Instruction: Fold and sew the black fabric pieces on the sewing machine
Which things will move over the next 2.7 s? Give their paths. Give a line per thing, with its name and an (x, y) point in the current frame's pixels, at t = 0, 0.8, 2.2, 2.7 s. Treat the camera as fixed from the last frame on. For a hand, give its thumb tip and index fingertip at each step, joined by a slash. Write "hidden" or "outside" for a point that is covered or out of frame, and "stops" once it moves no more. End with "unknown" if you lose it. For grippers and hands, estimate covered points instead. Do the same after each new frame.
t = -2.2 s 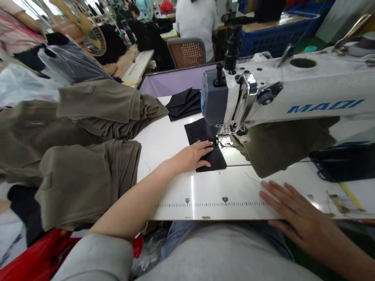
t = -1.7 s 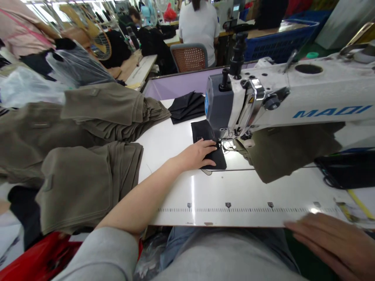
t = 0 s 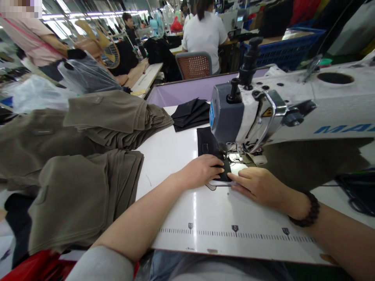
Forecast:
black folded fabric piece: (213, 152) (211, 152) (208, 139) (198, 168)
left hand: (222, 178)/(224, 170) (221, 181)/(225, 174) (219, 170)/(222, 159) (227, 192)/(226, 178)
right hand: (233, 185)/(229, 178) (232, 185)/(228, 176) (230, 178)/(226, 168) (236, 184)/(231, 178)

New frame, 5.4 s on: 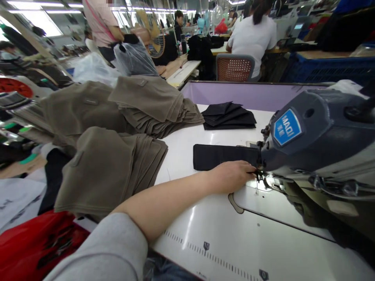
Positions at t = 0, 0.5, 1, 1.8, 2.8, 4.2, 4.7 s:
black folded fabric piece: (226, 157) (225, 156) (238, 140) stops
black and olive fabric piece: hidden hidden hidden (275, 265) (276, 244) (256, 243) (260, 251)
left hand: (250, 179)/(254, 179) (251, 180)/(252, 179) (254, 212)/(260, 198) (214, 209)/(213, 204) (213, 215)/(217, 205) (210, 214)/(213, 198) (231, 224)/(238, 218)

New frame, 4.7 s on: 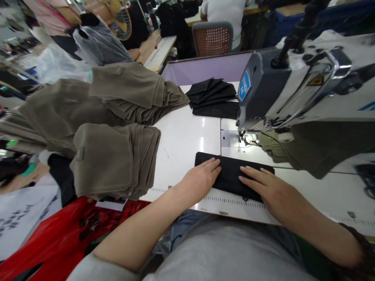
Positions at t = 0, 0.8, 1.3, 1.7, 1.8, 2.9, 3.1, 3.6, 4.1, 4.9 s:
black and olive fabric piece: (233, 176) (230, 174) (231, 142) (229, 131) (230, 130) (229, 130) (229, 128) (226, 123) (225, 117) (211, 140)
left hand: (219, 174)/(225, 170) (210, 181)/(213, 165) (237, 152)/(231, 134) (239, 152)/(233, 133) (240, 152)/(234, 133) (240, 150)/(235, 132) (238, 151)/(236, 142) (239, 150)/(236, 149) (237, 145)/(237, 144) (236, 157)/(234, 152)
right hand: (258, 186)/(239, 179) (235, 189)/(231, 167) (249, 172)/(238, 162) (249, 163)/(242, 156) (249, 162)/(242, 155) (248, 161)/(241, 154) (248, 162)/(242, 154) (246, 158)/(242, 148) stops

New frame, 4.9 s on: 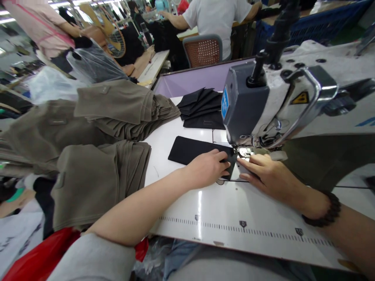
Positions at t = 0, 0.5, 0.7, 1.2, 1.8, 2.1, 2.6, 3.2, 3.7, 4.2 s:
black and olive fabric piece: (202, 155) (201, 158) (202, 159) (205, 167) (203, 154) (202, 145) (201, 142) (188, 139) (203, 159) (216, 154)
black and olive fabric piece: (325, 159) (325, 159) (325, 159) (325, 159) (325, 159) (325, 159) (324, 155) (320, 165) (316, 172) (303, 202)
left hand: (230, 174)/(228, 167) (229, 177)/(229, 171) (231, 177)/(230, 171) (233, 188)/(235, 183) (230, 172)/(232, 168) (228, 161)/(231, 158) (226, 157)/(229, 154) (182, 140)/(186, 117) (209, 190)/(212, 175) (225, 185)/(226, 169)
right hand: (242, 174)/(237, 161) (241, 174)/(238, 160) (243, 174)/(238, 162) (246, 194)/(241, 185) (241, 180)/(237, 169) (240, 177)/(237, 166) (300, 171)/(312, 179) (352, 159)/(340, 154) (334, 220)/(314, 207) (275, 230)/(279, 241)

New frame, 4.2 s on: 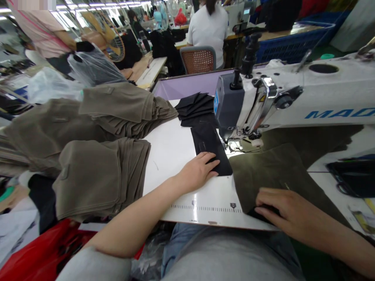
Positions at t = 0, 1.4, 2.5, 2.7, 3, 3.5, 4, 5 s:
black and olive fabric piece: (210, 148) (214, 139) (210, 128) (209, 127) (209, 127) (208, 127) (202, 159) (198, 141)
black and olive fabric piece: (278, 182) (275, 171) stops
left hand: (217, 174)/(219, 161) (219, 162)/(222, 152) (221, 151)/(223, 150) (220, 150)/(224, 149) (221, 150)/(224, 150) (222, 152)/(224, 150) (225, 175)/(227, 170) (221, 154)/(223, 151)
right hand: (257, 206)/(261, 215) (239, 169)/(233, 169) (239, 167)/(234, 166) (239, 166)/(235, 167) (239, 166)/(236, 169) (239, 166)/(231, 162) (242, 175)/(240, 178) (239, 166)/(236, 168)

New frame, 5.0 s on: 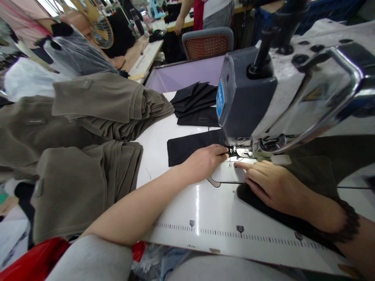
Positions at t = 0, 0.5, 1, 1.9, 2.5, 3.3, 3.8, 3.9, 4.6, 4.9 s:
black and olive fabric piece: (197, 146) (195, 143) (197, 140) (192, 131) stops
black and olive fabric piece: (299, 187) (298, 190) (282, 220) (223, 207) (228, 221) (236, 202) (238, 203) (239, 202) (237, 207) (240, 204)
left hand: (226, 162)/(229, 158) (226, 155)/(228, 155) (215, 151)/(218, 149) (188, 237)/(198, 227) outside/(219, 238) (190, 197)/(186, 177) (192, 196)/(196, 191) (194, 196)/(196, 190) (194, 195)/(196, 187) (193, 195)/(195, 187)
right hand: (249, 179)/(245, 181) (259, 193)/(248, 189) (260, 265)/(240, 267) (288, 238)/(273, 211) (280, 250)/(262, 246) (276, 210)/(291, 188) (278, 215)/(274, 204) (278, 217)/(275, 204) unknown

